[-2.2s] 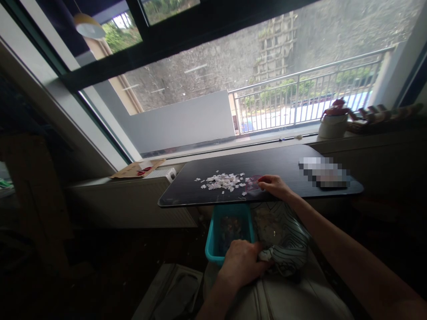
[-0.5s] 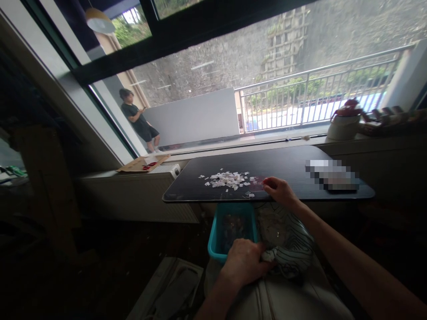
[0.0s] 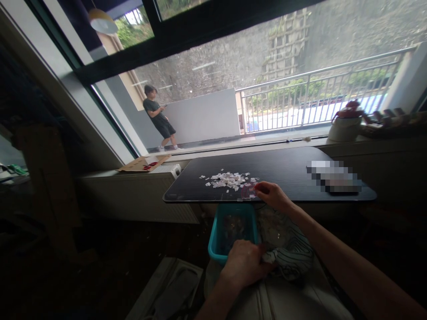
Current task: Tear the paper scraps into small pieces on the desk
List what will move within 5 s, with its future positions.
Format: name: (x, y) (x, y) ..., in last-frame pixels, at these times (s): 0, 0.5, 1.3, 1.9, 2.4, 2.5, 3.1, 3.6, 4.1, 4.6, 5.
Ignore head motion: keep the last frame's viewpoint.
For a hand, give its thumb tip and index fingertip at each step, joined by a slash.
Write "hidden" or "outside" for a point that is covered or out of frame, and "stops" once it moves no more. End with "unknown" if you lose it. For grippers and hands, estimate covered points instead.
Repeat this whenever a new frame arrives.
pink transparent plastic protractor: (250, 190) (248, 190) (261, 187) (259, 183) (259, 183) (259, 184) (259, 182) (259, 182) (259, 181) (263, 179) (264, 180)
right hand: (256, 191)/(254, 190) (255, 192)/(252, 191) (268, 187)/(265, 186) (267, 185)/(265, 183) (265, 184)/(264, 184) (267, 184)/(265, 184) (267, 183)/(266, 186) (264, 182)/(263, 184) (265, 182)/(266, 185) (268, 180)/(269, 183) (269, 180)/(270, 183)

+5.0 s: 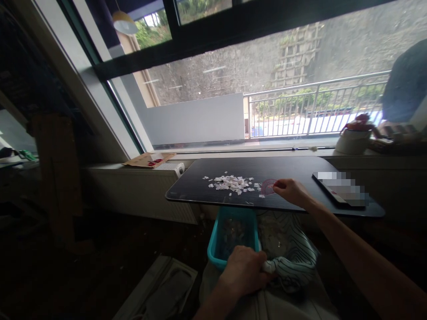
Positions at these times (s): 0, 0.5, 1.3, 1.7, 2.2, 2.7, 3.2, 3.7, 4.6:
pink transparent plastic protractor: (268, 187) (270, 187) (271, 185) (272, 186) (274, 182) (289, 188) hidden hidden (286, 188)
left hand: (275, 277)/(262, 267) (275, 277)/(261, 268) (276, 276)/(261, 267) (266, 266)/(260, 261) (265, 270)/(260, 263) stops
right hand: (274, 187)/(275, 190) (275, 187)/(275, 189) (277, 185)/(278, 189) (276, 186)/(278, 190) (279, 183)/(280, 186) (293, 185)/(298, 181) (265, 197)/(264, 199) (269, 188)/(268, 191) (288, 192)/(287, 184)

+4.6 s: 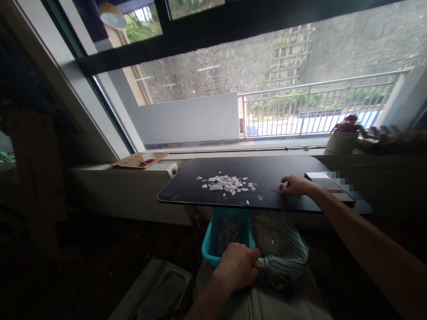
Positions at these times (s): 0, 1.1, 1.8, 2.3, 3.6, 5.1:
pink transparent plastic protractor: (279, 188) (261, 201) (259, 204) (259, 202) (258, 187) (253, 187)
right hand: (281, 192)/(280, 184) (266, 200)/(259, 202) (264, 205)/(256, 205) (265, 202)/(260, 200) (264, 190)/(262, 184) (257, 187)/(256, 186)

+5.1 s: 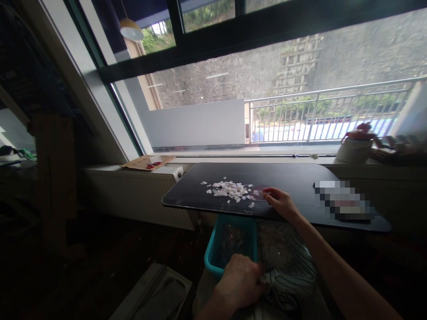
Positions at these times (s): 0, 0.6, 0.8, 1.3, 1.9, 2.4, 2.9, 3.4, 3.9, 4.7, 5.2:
pink transparent plastic protractor: (260, 194) (261, 195) (256, 198) (256, 201) (251, 204) (264, 192) (264, 199) (271, 204) (269, 205) (263, 191) (260, 193)
right hand: (264, 194)/(263, 193) (264, 195)/(264, 196) (261, 199)/(260, 198) (259, 200)/(258, 201) (255, 203)/(254, 204) (268, 193)/(267, 195) (268, 199)/(267, 200) (274, 202)/(273, 204) (273, 203)/(272, 206) (267, 193)/(264, 193) (265, 196)/(262, 195)

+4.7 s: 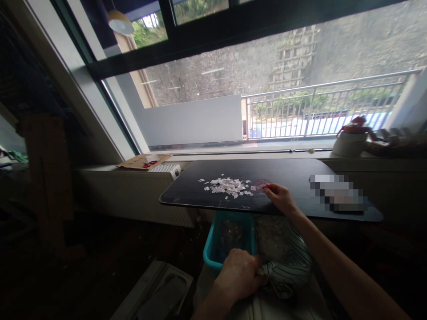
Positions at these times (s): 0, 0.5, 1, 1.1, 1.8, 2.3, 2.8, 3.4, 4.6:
pink transparent plastic protractor: (260, 187) (257, 189) (248, 198) (248, 200) (244, 202) (252, 211) (262, 189) (251, 190) (256, 192)
right hand: (264, 189)/(261, 189) (262, 192)/(260, 191) (255, 199)/(253, 199) (254, 200)/(251, 200) (252, 202)/(248, 202) (256, 215)/(257, 220) (269, 192)/(264, 192) (258, 192)/(256, 191) (262, 195)/(258, 195)

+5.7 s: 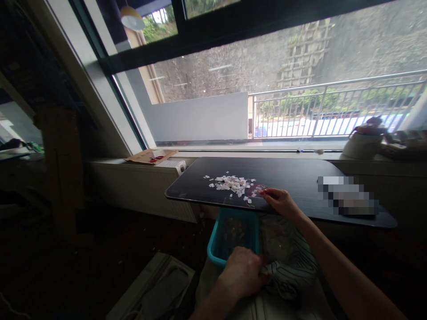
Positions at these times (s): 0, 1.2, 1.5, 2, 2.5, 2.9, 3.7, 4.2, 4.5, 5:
pink transparent plastic protractor: (258, 192) (263, 185) (262, 185) (261, 186) (261, 194) (258, 197) (277, 198) (279, 203) (264, 190) (255, 192)
green striped plastic bag: (290, 261) (284, 248) (279, 246) (275, 249) (289, 249) (296, 262) (279, 257) (279, 249) stops
left hand: (267, 278)/(260, 271) (254, 256)/(252, 255) (256, 257)/(252, 253) (248, 250)/(246, 247) (265, 268)/(261, 263) (269, 279)/(264, 271) (251, 269)/(249, 265) (253, 260)/(251, 258) (253, 266)/(250, 263) (252, 267)/(250, 262)
right hand: (263, 195)/(260, 195) (269, 187)/(264, 189) (269, 188)/(264, 189) (267, 188)/(264, 189) (266, 196)/(265, 196) (264, 197)/(261, 200) (283, 200)/(280, 201) (285, 203)/(283, 205) (270, 193)/(267, 193) (260, 192)/(259, 195)

